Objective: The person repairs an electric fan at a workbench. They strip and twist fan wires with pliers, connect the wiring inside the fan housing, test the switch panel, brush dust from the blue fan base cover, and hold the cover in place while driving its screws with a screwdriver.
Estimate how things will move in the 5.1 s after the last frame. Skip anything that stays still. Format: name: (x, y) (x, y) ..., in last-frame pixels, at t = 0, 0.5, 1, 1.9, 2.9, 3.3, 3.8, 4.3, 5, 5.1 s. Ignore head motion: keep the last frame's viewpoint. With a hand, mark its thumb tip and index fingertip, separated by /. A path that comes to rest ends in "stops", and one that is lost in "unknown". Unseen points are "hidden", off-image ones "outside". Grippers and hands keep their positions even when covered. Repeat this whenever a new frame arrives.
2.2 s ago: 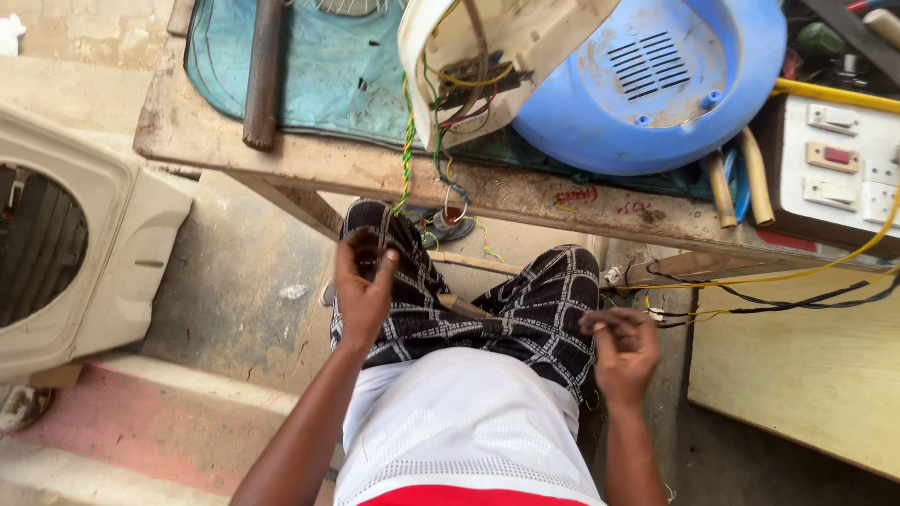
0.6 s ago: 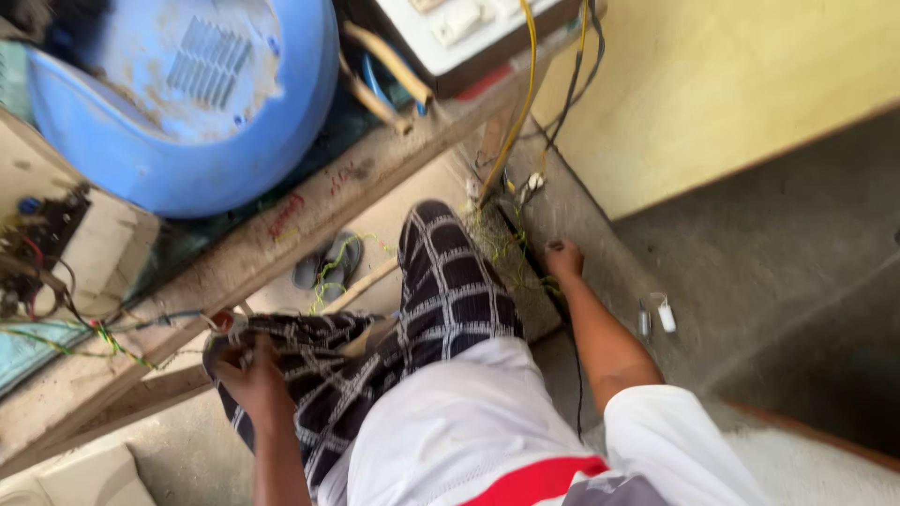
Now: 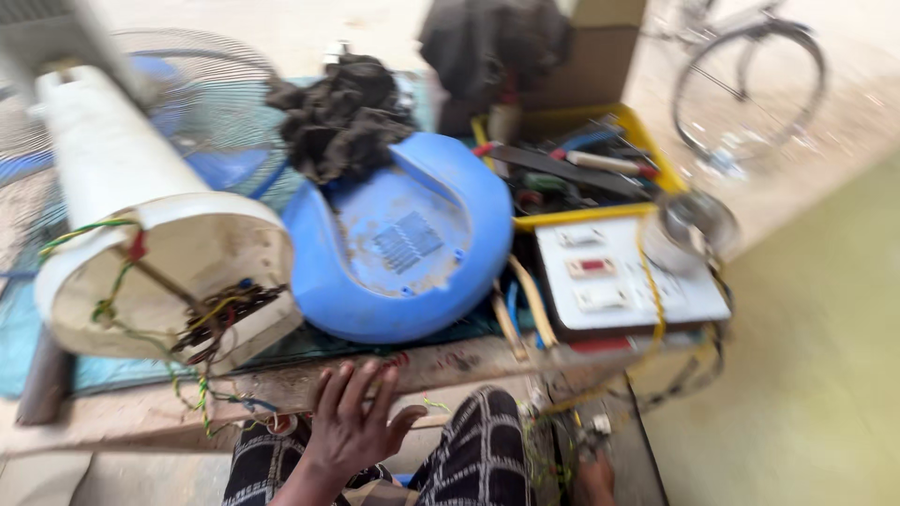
white table fan with blue blades: (112, 176) (112, 176) (112, 176) (112, 176) (112, 176) (112, 176) (112, 176) (112, 176) (129, 165) (131, 166)
white plug with green-yellow cord: (602, 424) hidden hidden (732, 317) (669, 266) (658, 262) (661, 262) (637, 259) (502, 315) (502, 315)
left hand: (425, 413)/(397, 370) (455, 385)/(417, 334) (442, 395)/(407, 344) outside outside/(269, 490) outside outside outside (40, 359)/(136, 307) (41, 357)/(136, 303)

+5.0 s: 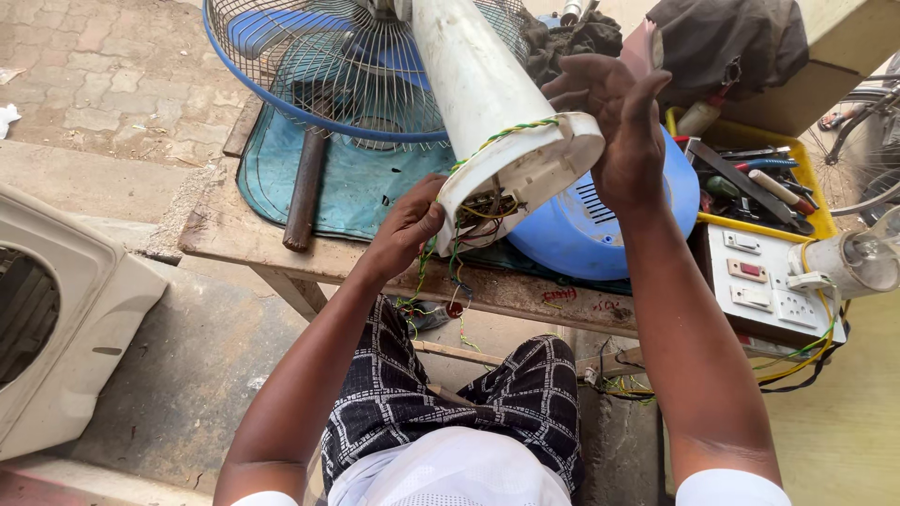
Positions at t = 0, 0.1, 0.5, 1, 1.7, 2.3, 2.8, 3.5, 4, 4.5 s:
white table fan with blue blades: (471, 77) (470, 78) (471, 78) (470, 68) (471, 77) (480, 98) (476, 87) (476, 79) stops
left hand: (443, 207)/(469, 189) (444, 206)/(469, 187) (445, 206)/(457, 195) (443, 206)/(462, 191) (442, 211)/(464, 186) (448, 210)/(469, 191) (444, 207)/(469, 173) (445, 204)/(473, 170) (442, 209)/(470, 180) (438, 206)/(467, 181)
right hand: (669, 76)/(567, 67) (667, 67)/(562, 68) (661, 60)/(563, 80) (654, 60)/(556, 80) (652, 62)/(560, 79) (651, 78)/(579, 79) (659, 69)/(570, 88) (663, 70)/(567, 87) (669, 73)/(574, 83) (668, 77)/(575, 83)

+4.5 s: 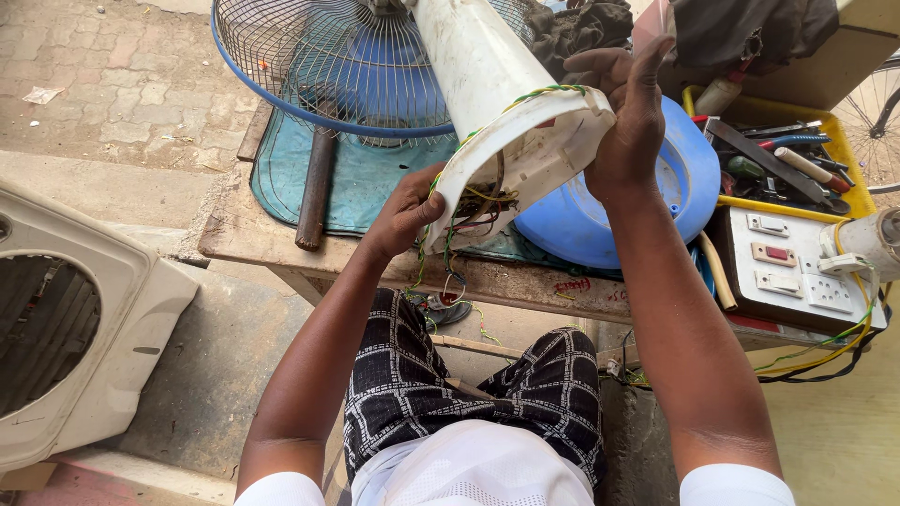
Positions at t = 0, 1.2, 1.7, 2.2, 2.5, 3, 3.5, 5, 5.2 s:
white table fan with blue blades: (478, 63) (475, 59) (477, 64) (517, 52) (518, 117) (594, 165) stops
left hand: (440, 200)/(471, 173) (436, 196)/(460, 167) (434, 193)/(456, 163) (413, 191)/(436, 164) (399, 197)/(413, 172) (279, 343)/(289, 329) (301, 396)/(307, 387) (481, 299)/(470, 290) (514, 314)/(511, 309)
right hand: (674, 51)/(577, 64) (663, 59)/(571, 73) (657, 61)/(567, 77) (647, 66)/(562, 83) (688, 110)/(625, 110) (671, 378)/(676, 369) (867, 285)/(890, 283) (612, 388)/(618, 381) (551, 390)/(558, 364)

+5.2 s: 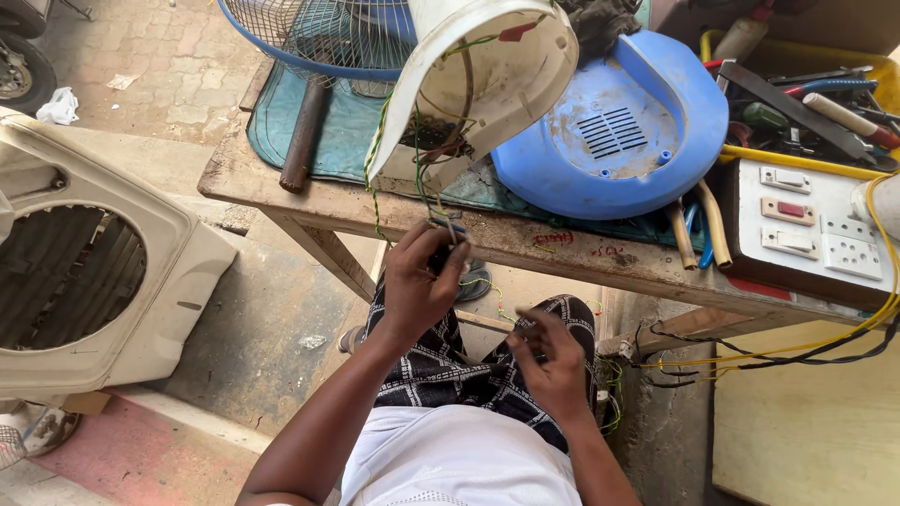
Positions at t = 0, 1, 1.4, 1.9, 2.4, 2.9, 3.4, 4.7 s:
white table fan with blue blades: (450, 25) outside outside outside outside outside outside outside
blue fan base cover: (612, 129) (612, 129) (612, 129) (612, 129) (612, 129) (612, 129) (612, 129) (746, 25)
left hand: (463, 246)/(461, 241) (432, 174)/(335, 85) (435, 142)/(369, 59) (432, 98)/(382, 45) (438, 89)/(404, 71) (447, 116)/(407, 61) (379, 213)/(336, 164) (388, 268)/(362, 236)
right hand: (514, 337)/(524, 312) (479, 86)/(474, 56) (494, 104)/(486, 48) (457, 95)/(477, 61) (460, 93)/(476, 63) (510, 143)/(532, 117) (598, 214)/(637, 171) outside

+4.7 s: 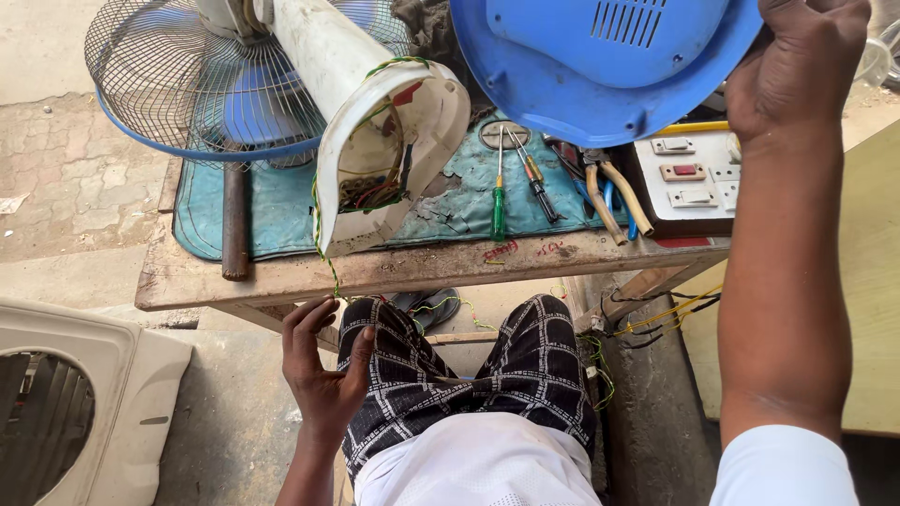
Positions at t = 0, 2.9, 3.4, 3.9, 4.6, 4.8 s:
blue fan base cover: (607, 35) (34, 382) (43, 380) (9, 425) outside outside
dark-handled paintbrush: hidden hidden hidden (25, 358) outside (5, 306)
left hand: (367, 326)/(334, 303) outside (61, 500)/outside outside outside outside
right hand: outside (553, 147)/(562, 109) unknown

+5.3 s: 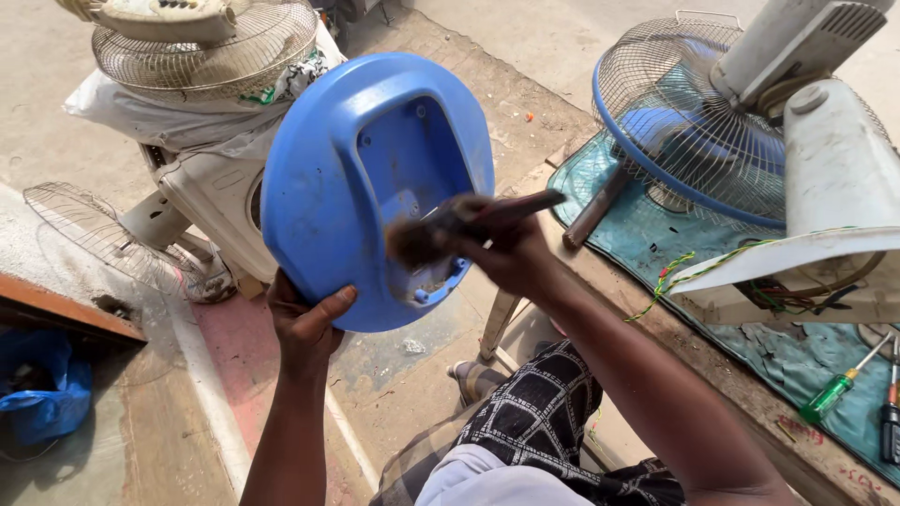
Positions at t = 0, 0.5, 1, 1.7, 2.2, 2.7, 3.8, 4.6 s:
blue fan base cover: (377, 193) (402, 197) (407, 188) (389, 174) (397, 169) (381, 179) (369, 169) (433, 155)
dark-handled paintbrush: (464, 225) (475, 234) (514, 203) (488, 245) (505, 237) (526, 204) (493, 233) (571, 336)
left hand: (353, 297)/(333, 258) (360, 294)/(343, 252) (370, 290)/(353, 252) (376, 289)/(353, 278) (384, 286)/(360, 282) (371, 298)/(345, 300) (370, 290)/(347, 288) (430, 239)/(426, 236)
right hand: (439, 243)/(439, 213) (451, 239)/(449, 211) (467, 254)/(462, 233) (467, 249)/(469, 240) (467, 260)/(460, 244) (483, 227)/(481, 220) (481, 222)/(483, 230) (550, 333)/(555, 330)

